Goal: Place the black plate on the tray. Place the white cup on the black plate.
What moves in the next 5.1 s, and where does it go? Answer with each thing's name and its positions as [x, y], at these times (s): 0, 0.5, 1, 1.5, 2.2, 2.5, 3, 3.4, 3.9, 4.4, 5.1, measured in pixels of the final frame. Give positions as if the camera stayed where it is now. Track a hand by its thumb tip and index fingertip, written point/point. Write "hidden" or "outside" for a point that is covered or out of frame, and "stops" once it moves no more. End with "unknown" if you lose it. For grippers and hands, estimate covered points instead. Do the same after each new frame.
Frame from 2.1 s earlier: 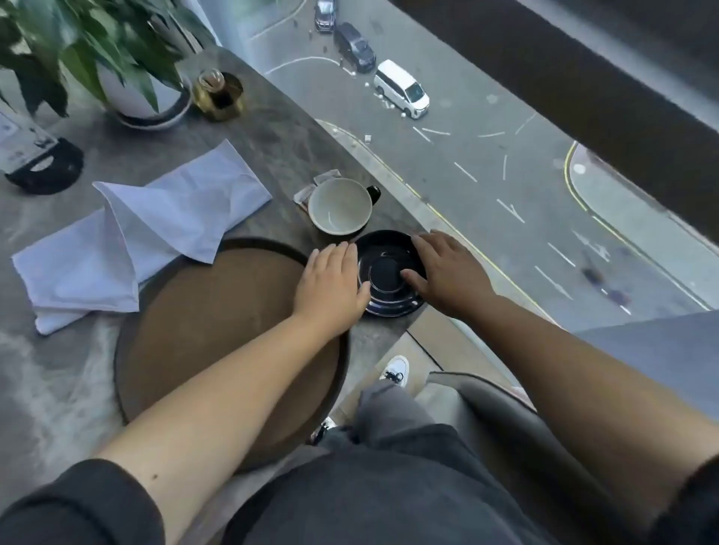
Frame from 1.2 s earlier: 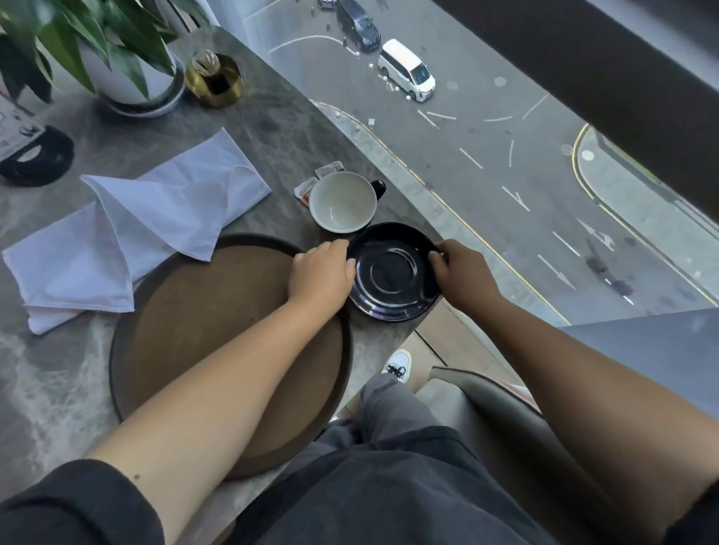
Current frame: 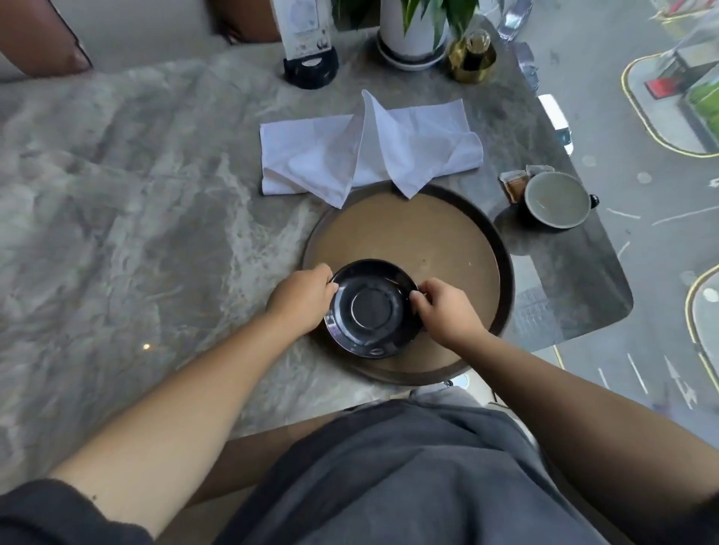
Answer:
black saucer plate: [372, 308] [366, 320] [365, 320] [367, 343] stops
cup with white interior: [556, 201] [556, 201] [556, 201] [556, 201] [556, 201] [556, 201] [553, 203] [553, 200] [522, 207] [421, 259] [364, 312]
left hand: [332, 280]/[321, 287] [328, 295]/[315, 301] [328, 295]/[317, 297] [392, 277]/[386, 261] [509, 244]/[502, 212] [539, 227]/[530, 185] [540, 229]/[529, 179] [541, 225]/[541, 175] [508, 238]/[504, 179] [407, 293]/[393, 230] [351, 349]/[330, 287]
right hand: [414, 292]/[416, 301] [406, 303]/[408, 310] [404, 300]/[408, 308] [449, 269]/[459, 263] [550, 257]/[576, 233] [575, 234]/[602, 205] [558, 241]/[586, 191] [557, 235]/[581, 189] [528, 248]/[555, 190] [431, 300]/[454, 236] [380, 355]/[395, 289]

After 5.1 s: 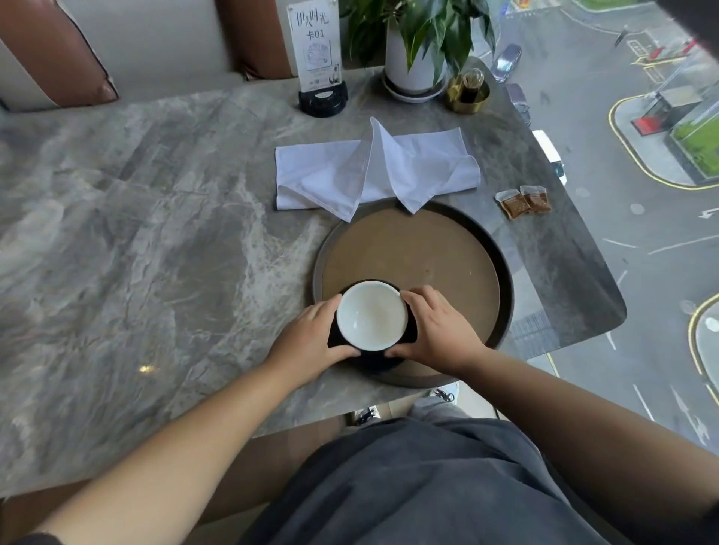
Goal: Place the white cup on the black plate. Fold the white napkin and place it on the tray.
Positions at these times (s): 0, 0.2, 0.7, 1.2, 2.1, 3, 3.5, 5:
white cloth napkin: [376, 169] [376, 169] [376, 169] [376, 169] [378, 164] [382, 166] [377, 185] [377, 187]
left hand: [359, 349]/[340, 291] [357, 352]/[339, 293] [360, 349]/[340, 293] [335, 278]/[319, 251] [330, 217]/[331, 215] [261, 159]/[269, 157] [281, 142]/[283, 149] [333, 182]/[319, 160]
right hand: [387, 355]/[400, 294] [382, 358]/[398, 297] [387, 355]/[401, 296] [421, 275]/[437, 249] [433, 199]/[427, 198] [505, 119]/[503, 135] [463, 129]/[468, 139] [456, 163]/[474, 162]

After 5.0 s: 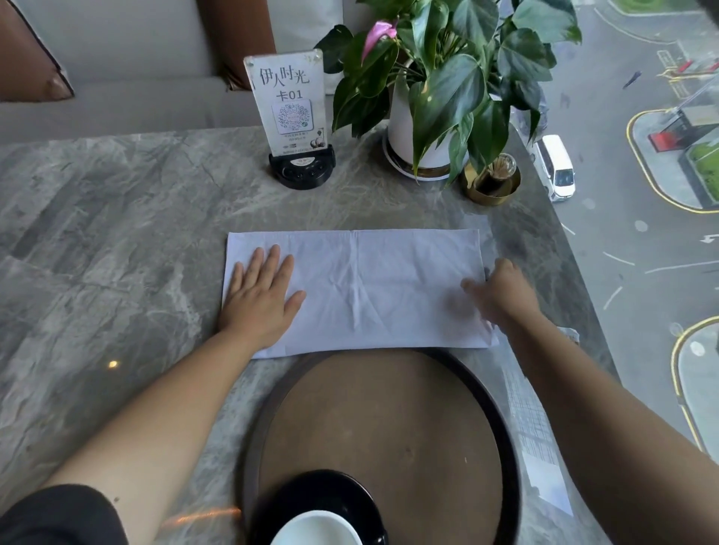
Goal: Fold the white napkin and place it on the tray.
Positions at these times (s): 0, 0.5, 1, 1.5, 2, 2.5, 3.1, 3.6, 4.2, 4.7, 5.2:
white cloth napkin: [359, 290] [360, 288] [422, 272] [385, 273] [364, 268] [356, 268] [349, 276] [353, 277] [356, 276] [363, 273] [430, 253]
left hand: [298, 291]/[285, 254] [299, 290]/[286, 254] [367, 275]/[349, 239] [321, 305]/[307, 264] [298, 312]/[289, 277] [271, 303]/[279, 273] [301, 326]/[308, 297] [301, 323]/[310, 291] [302, 324]/[310, 290] [303, 319]/[314, 293] [451, 335]/[430, 277]
right hand: [465, 280]/[489, 277] [468, 276]/[466, 284] [540, 252]/[546, 265] [405, 239]/[415, 257] [317, 270]/[328, 281] [291, 270]/[308, 285] [382, 344]/[408, 328] [424, 321]/[435, 321] [431, 275]/[434, 270] [405, 223]/[411, 227] [491, 274]/[493, 269]

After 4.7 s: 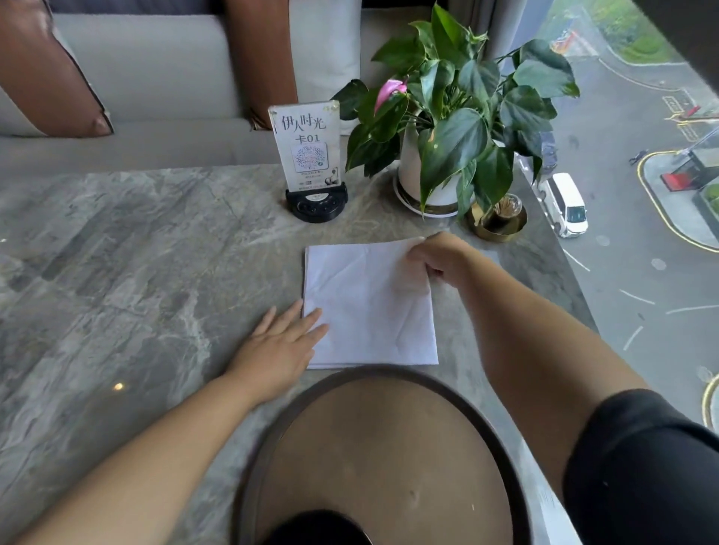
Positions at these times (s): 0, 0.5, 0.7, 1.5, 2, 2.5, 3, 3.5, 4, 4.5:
white cloth napkin: [371, 305] [437, 288] [444, 302] [435, 316] [430, 313] [425, 314] [437, 313] [489, 305] [478, 326] [481, 324]
left hand: [310, 349]/[322, 323] [457, 371]/[437, 311] [407, 370]/[412, 354] [374, 297]/[371, 299] [382, 305]/[377, 271] [402, 323]/[397, 280] [402, 323]/[398, 281] [450, 328]/[453, 313] [444, 315]/[458, 304] [452, 316]/[465, 294]
right hand: [413, 257]/[419, 261] [499, 310]/[500, 305] [510, 337]/[509, 331] [495, 298]/[496, 303] [473, 297]/[484, 277] [449, 312]/[461, 279] [476, 303]/[485, 312] [507, 246]/[511, 251] [489, 316]/[496, 305] [470, 354]/[474, 350]

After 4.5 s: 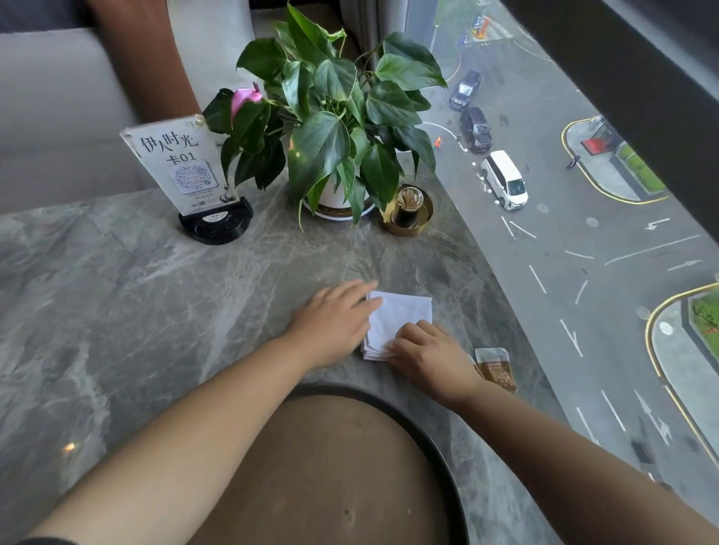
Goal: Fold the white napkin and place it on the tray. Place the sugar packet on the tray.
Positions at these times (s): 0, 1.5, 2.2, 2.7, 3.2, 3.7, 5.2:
white cloth napkin: [397, 323] outside outside outside outside stops
brown sugar packets: [495, 370] [495, 370] [495, 370] [495, 370] [495, 370] [460, 377] [472, 399]
left hand: [368, 320]/[378, 295] outside/[386, 537] outside [348, 524]/[336, 494] [294, 499]/[298, 441] [291, 501]/[298, 441] [315, 472]/[317, 422]
right hand: [390, 356]/[394, 350] outside outside/[434, 519] outside [433, 525]/[439, 521] [479, 379]/[474, 379] [476, 395]/[491, 401]

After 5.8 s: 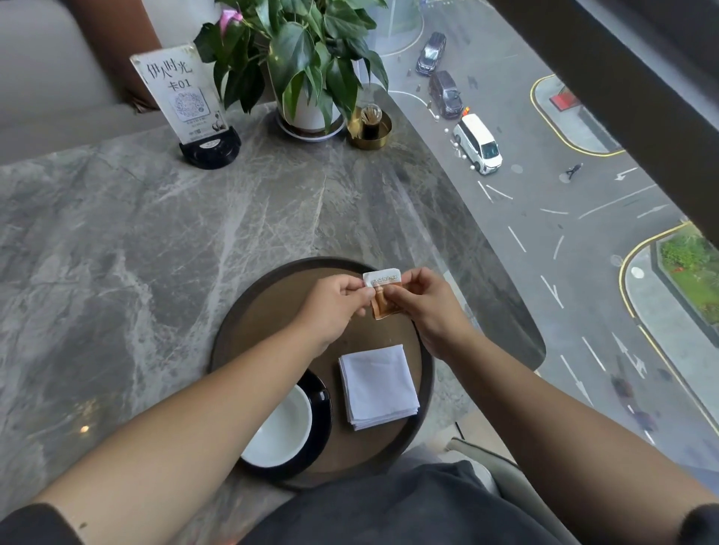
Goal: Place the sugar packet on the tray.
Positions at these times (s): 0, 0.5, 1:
brown sugar packets: [383, 293] [372, 307] [361, 314]
left hand: [371, 289]/[372, 288] [358, 303]/[359, 310] [347, 311]/[346, 321]
right hand: [386, 290]/[397, 286] [382, 301]/[380, 303] [374, 304]/[376, 306]

